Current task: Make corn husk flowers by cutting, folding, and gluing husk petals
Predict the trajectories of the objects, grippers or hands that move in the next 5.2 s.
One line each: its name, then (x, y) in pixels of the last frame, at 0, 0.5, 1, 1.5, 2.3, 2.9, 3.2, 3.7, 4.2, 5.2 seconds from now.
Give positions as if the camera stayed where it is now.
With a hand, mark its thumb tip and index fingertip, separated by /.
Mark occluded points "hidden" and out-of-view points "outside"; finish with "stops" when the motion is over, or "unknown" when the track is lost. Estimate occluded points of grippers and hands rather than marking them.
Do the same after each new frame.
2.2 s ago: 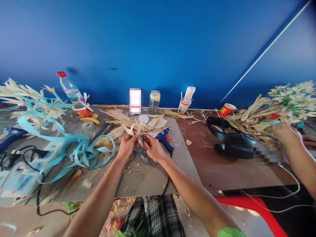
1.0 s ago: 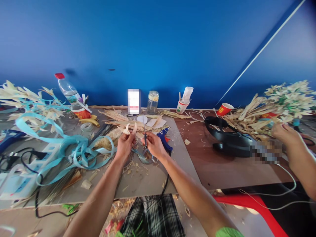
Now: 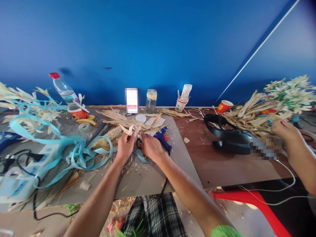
corn husk flower: (129, 131) (129, 131) (129, 131) (131, 131) (143, 133) (135, 136) (139, 134) (142, 134) (139, 132) (144, 136)
black-handled scissors: (139, 141) (138, 142) (143, 145) stops
left hand: (136, 134)/(136, 135) (137, 134)/(136, 135) (138, 134)/(137, 136) (139, 135)/(137, 137) (144, 139)/(144, 144) (143, 139)/(145, 139) (143, 139)/(144, 144) (143, 138)/(144, 141) (140, 136)/(144, 136) (146, 142)/(146, 141)
right hand: (141, 143)/(141, 136) (141, 141)/(140, 135) (143, 136)/(141, 134) (143, 134)/(142, 129) (148, 129)/(149, 136) (149, 128)/(150, 134) (149, 128)/(150, 133) (149, 129)/(150, 134) (150, 128)/(151, 135) (147, 130)/(149, 137)

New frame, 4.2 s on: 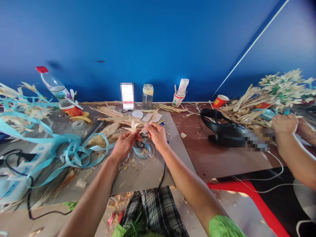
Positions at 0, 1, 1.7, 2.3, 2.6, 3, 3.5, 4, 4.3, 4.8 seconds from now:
corn husk flower: (135, 128) (141, 132) (141, 131) (142, 134) (143, 136) (143, 138) (132, 128) (131, 126) (131, 125) (129, 125)
blue hot glue gun: (163, 127) (163, 127) (163, 127) (163, 127) (163, 127) (163, 127) (163, 127) (163, 127) (163, 127) (157, 132)
corn husk petal: hidden hidden hidden hidden hidden (154, 118) (154, 118) (140, 131) (147, 128) hidden
left hand: (137, 132)/(140, 132) (142, 138)/(143, 137) (141, 137)/(140, 137) (142, 139)/(139, 138) (143, 141)/(140, 140) (142, 142)/(140, 140) (134, 133)/(130, 134) (133, 132)/(130, 133) (133, 131)/(130, 133) (131, 130)/(128, 130)
right hand: (146, 124)/(148, 131) (144, 126)/(145, 133) (145, 124)/(143, 132) (145, 126)/(147, 121) (149, 126)/(151, 120) (154, 123)/(156, 122) (151, 124)/(149, 124) (146, 130)/(143, 130) (153, 127)/(151, 126) (158, 136)/(162, 126)

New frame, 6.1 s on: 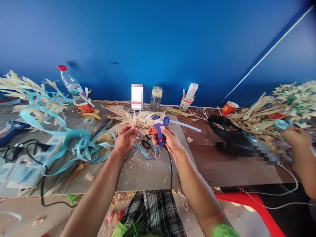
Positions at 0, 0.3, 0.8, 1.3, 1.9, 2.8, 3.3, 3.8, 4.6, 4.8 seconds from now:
corn husk flower: (132, 122) (131, 122) (134, 122) (134, 121) (134, 121) (134, 122) (135, 122) (134, 122) (142, 127) (147, 130)
blue hot glue gun: (159, 126) (159, 127) (158, 128) (159, 129) (160, 128) (163, 126) (161, 128) (166, 122) (165, 129) (172, 129)
corn husk petal: (161, 119) (159, 126) (156, 125) (155, 126) (156, 125) (158, 124) (156, 126) (162, 119) (162, 119) (156, 121)
left hand: (135, 128)/(132, 127) (134, 127)/(131, 127) (137, 128)/(133, 128) (136, 128)/(133, 128) (137, 128)/(133, 128) (136, 128)/(133, 128) (137, 128)/(133, 128) (136, 128)/(133, 129) (144, 132)/(142, 134) (148, 135)/(147, 137)
right hand: (162, 127)/(152, 129) (155, 134)/(152, 134) (150, 133)/(151, 137) (150, 134)/(153, 138) (151, 134)/(154, 138) (153, 132)/(156, 137) (151, 133)/(154, 138) (159, 127)/(160, 127) (161, 122)/(156, 125) (154, 125)/(152, 131)

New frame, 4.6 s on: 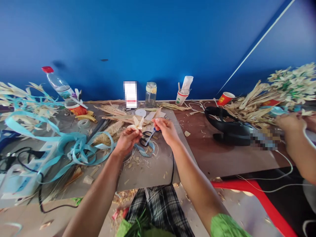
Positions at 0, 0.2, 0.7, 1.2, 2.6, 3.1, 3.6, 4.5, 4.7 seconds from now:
corn husk flower: (137, 125) (143, 129) (143, 129) (143, 129) (140, 125) (145, 129) stops
corn husk petal: (157, 116) (151, 118) (149, 120) hidden hidden hidden hidden hidden hidden
right hand: (157, 119)/(152, 122) (149, 123)/(148, 129) (148, 125)/(149, 130) (149, 124)/(146, 130) (142, 130)/(141, 131) (148, 123)/(147, 131) (147, 125)/(147, 131) stops

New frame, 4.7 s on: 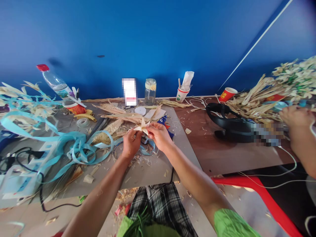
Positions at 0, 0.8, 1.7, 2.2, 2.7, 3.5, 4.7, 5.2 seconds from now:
corn husk flower: (143, 127) (142, 126) (142, 126) (144, 126) (141, 128) (141, 132) (144, 141) (141, 137)
left hand: (140, 132)/(142, 135) (139, 132)/(139, 137) (138, 132)/(140, 133) (141, 129)/(144, 130) (141, 131)/(139, 128) (140, 135)/(143, 135) (141, 140)/(143, 138) (139, 138)/(142, 135)
right hand: (145, 126)/(149, 130) (146, 127)/(148, 129) (141, 131)/(141, 131) (144, 129)/(143, 131) (143, 131)/(141, 133) (147, 128)/(143, 123) (145, 131)/(146, 136) (147, 125)/(145, 134)

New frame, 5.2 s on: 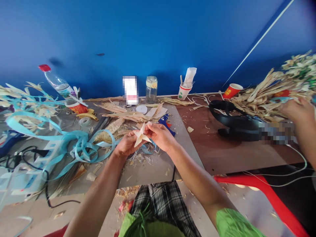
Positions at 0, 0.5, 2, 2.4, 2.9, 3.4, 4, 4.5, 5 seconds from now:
corn husk flower: (142, 136) (142, 138) (139, 124) (144, 125) (143, 128) (142, 128) (143, 128) (142, 128) (142, 124)
left hand: (140, 137)/(143, 134) (141, 138)/(142, 136) (139, 128)/(139, 127) (144, 129)/(143, 132) (144, 130)/(143, 129) (144, 130)/(141, 127) stops
right hand: (148, 123)/(145, 132) (143, 131)/(145, 135) (146, 129)/(143, 126) (147, 124)/(146, 126) (148, 125)/(151, 128) (148, 125)/(149, 128) (148, 125)/(150, 129) (148, 124)/(149, 129) (142, 128)/(143, 127)

